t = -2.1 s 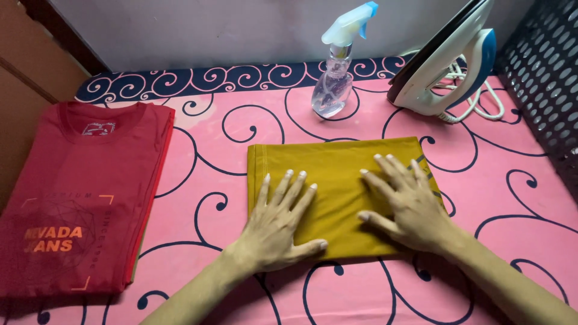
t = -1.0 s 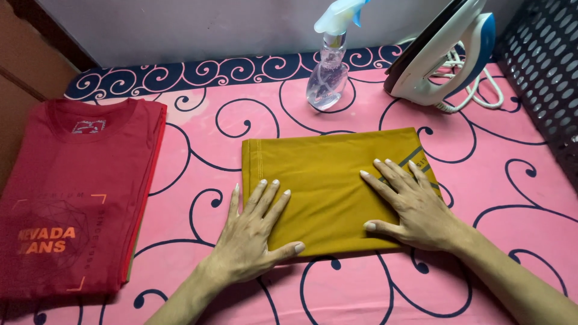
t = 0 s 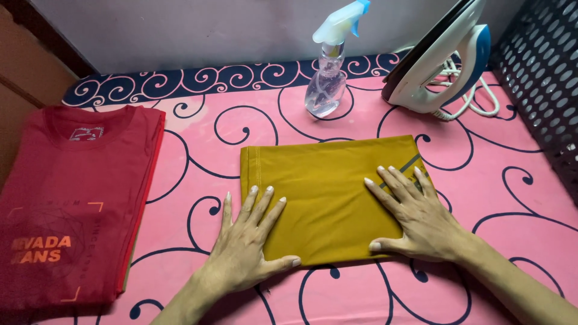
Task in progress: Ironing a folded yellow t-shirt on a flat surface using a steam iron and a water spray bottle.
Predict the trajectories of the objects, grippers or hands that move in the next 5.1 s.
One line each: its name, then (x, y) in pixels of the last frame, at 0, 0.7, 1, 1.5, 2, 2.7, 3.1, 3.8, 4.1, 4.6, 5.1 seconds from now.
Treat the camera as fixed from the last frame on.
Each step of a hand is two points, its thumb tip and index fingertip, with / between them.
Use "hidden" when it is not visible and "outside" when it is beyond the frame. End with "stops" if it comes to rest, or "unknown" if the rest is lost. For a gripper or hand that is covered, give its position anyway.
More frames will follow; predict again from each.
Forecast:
white iron with blue handle: (435, 63) (435, 63) (433, 60) (449, 117) (337, 171) (314, 162) (309, 162) (303, 162) (307, 175) (303, 198) (301, 220)
left hand: (299, 261)/(283, 199) (298, 207)/(281, 162) (297, 207)/(281, 163) (272, 185)/(262, 156) (252, 177)/(252, 153) (247, 176)/(246, 149) (245, 176)/(239, 146) (233, 167)/(240, 146) (244, 165)/(253, 151) (243, 162)/(253, 151) (253, 167)/(252, 149)
right hand: (370, 246)/(366, 181) (452, 70)/(469, 64) (447, 54)/(452, 65) (430, 96)/(458, 93) (301, 160)/(309, 144) (272, 145)/(287, 131) (268, 145)/(282, 132) (268, 149)/(282, 133) (273, 160)/(287, 142) (271, 185)/(284, 168) (276, 212)/(287, 196)

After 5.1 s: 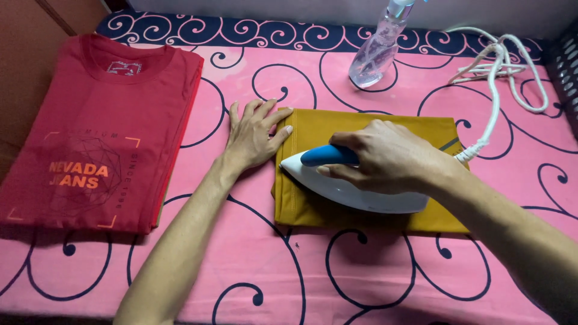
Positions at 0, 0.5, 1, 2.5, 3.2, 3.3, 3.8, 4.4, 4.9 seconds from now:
white iron with blue handle: (357, 179) (355, 204) (364, 228) (474, 151) (402, 135) (386, 131) (473, 145) (484, 177) (476, 202)
left hand: (291, 128)/(292, 111) (290, 127)/(292, 111) (289, 129)/(290, 110) (299, 213)/(288, 142) (298, 139)/(298, 114) (297, 140)/(297, 113) (297, 139)/(297, 115) (348, 202)/(346, 158) (351, 219)/(342, 159)
right hand: (326, 170)/(335, 158) (332, 211)/(327, 194) (337, 256)/(348, 237) (439, 124)/(468, 129) (359, 117)/(378, 120) (346, 112)/(375, 112) (438, 119)/(468, 124) (462, 170)/(467, 151) (459, 204)/(452, 185)

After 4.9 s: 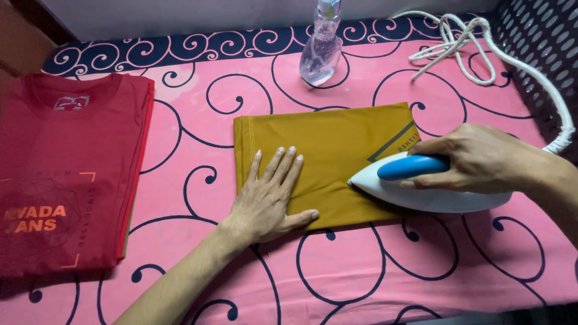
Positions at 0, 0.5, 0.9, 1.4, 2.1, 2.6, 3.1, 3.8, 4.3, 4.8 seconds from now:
white iron with blue handle: (430, 181) (445, 206) (468, 173) (452, 182) (420, 186) (370, 188) (370, 216) (328, 194) (356, 232) (456, 170)
left hand: (317, 215)/(301, 157) (319, 220)/(314, 167) (348, 219)/(348, 209) (345, 219)/(351, 216) (279, 215)/(264, 167) (265, 239)/(252, 167) (263, 238)/(251, 167) (257, 238)/(249, 170) (253, 235)/(245, 168) (310, 185)/(298, 143)
right hand: (413, 185)/(408, 167) (440, 224)/(422, 206) (453, 170)/(450, 149) (418, 170)/(439, 175) (399, 185)/(425, 180) (340, 191)/(371, 181) (347, 230)/(381, 218) (292, 198)/(320, 187) (332, 266)/(363, 239) (430, 165)/(472, 167)

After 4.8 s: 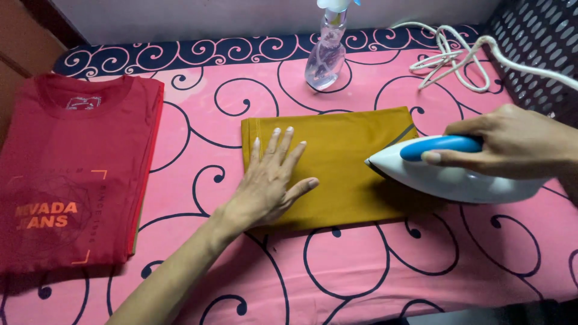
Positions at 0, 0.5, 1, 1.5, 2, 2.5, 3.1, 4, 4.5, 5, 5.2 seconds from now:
white iron with blue handle: (454, 169) (434, 177) (444, 201) (495, 195) (482, 147) (425, 140) (427, 123) (386, 136) (366, 136) (417, 135) (459, 141)
left hand: (315, 184)/(302, 144) (319, 186)/(304, 145) (319, 186)/(305, 146) (376, 219)/(374, 180) (451, 249)/(447, 195) (453, 264)/(451, 221) (451, 278)/(455, 225) (453, 282)/(455, 232) (274, 117)/(274, 125) (267, 137)/(267, 117) (268, 140)/(263, 117)
right hand: (429, 164)/(469, 166) (400, 169)/(408, 166) (422, 213)/(446, 211) (489, 188)/(491, 182) (458, 118)/(477, 121) (394, 114)/(420, 116) (397, 98)/(433, 96) (342, 124)/(372, 125) (321, 122)/(342, 119) (378, 111)/(420, 114) (426, 112)/(450, 118)

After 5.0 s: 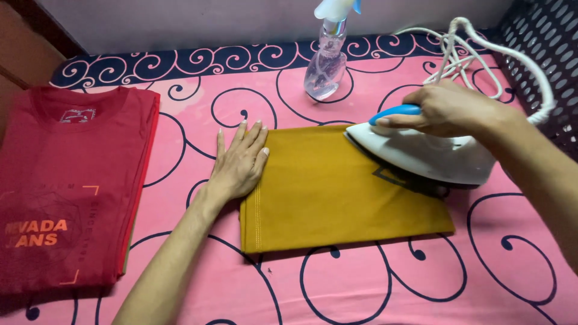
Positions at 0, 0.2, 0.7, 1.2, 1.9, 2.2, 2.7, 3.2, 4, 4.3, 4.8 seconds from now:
white iron with blue handle: (423, 150) (468, 156) (448, 155) (374, 144) (461, 148) (474, 147) (423, 202) (406, 210) (358, 222) (351, 223) (341, 221)
left hand: (265, 149)/(266, 127) (266, 152)/(262, 127) (274, 172)/(265, 134) (277, 175)/(266, 140) (278, 180)/(259, 135) (281, 234)/(269, 170) (276, 244)/(262, 173) (272, 247)/(257, 176) (274, 247)/(257, 175) (263, 252)/(260, 181) (260, 260)/(258, 181)
right hand: (382, 125)/(426, 127) (432, 124)/(458, 130) (404, 129)/(446, 142) (334, 123)/(358, 121) (425, 109)/(451, 130) (446, 122)/(470, 123) (396, 201)/(418, 186) (381, 211)/(392, 199) (314, 230)/(354, 209) (337, 231)/(336, 207) (331, 228)/(323, 188)

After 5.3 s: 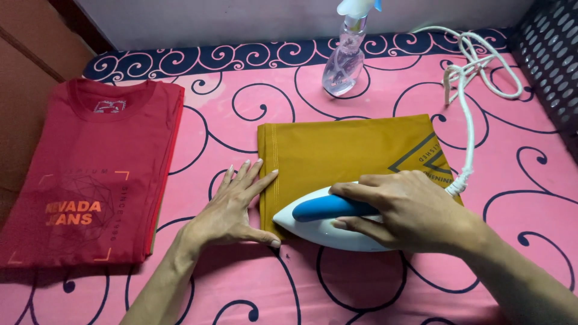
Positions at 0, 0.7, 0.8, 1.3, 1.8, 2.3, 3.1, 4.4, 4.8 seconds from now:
white iron with blue handle: (350, 218) (363, 220) (370, 217) (416, 210) (398, 206) (389, 207) (463, 208) (494, 181) (468, 162)
left hand: (276, 246)/(277, 171) (276, 248)/(276, 171) (276, 247)/(276, 171) (276, 248)/(276, 171) (275, 248)/(276, 171) (275, 248)/(275, 171) (275, 248)/(276, 172) (275, 248)/(274, 171) (278, 223)/(271, 164)
right hand: (339, 227)/(331, 193) (355, 228)/(344, 196) (363, 223)/(349, 190) (427, 216)/(403, 185) (397, 214)/(384, 177) (391, 218)/(373, 188) (482, 217)/(449, 185) (494, 146)/(501, 134) (476, 145)/(474, 116)

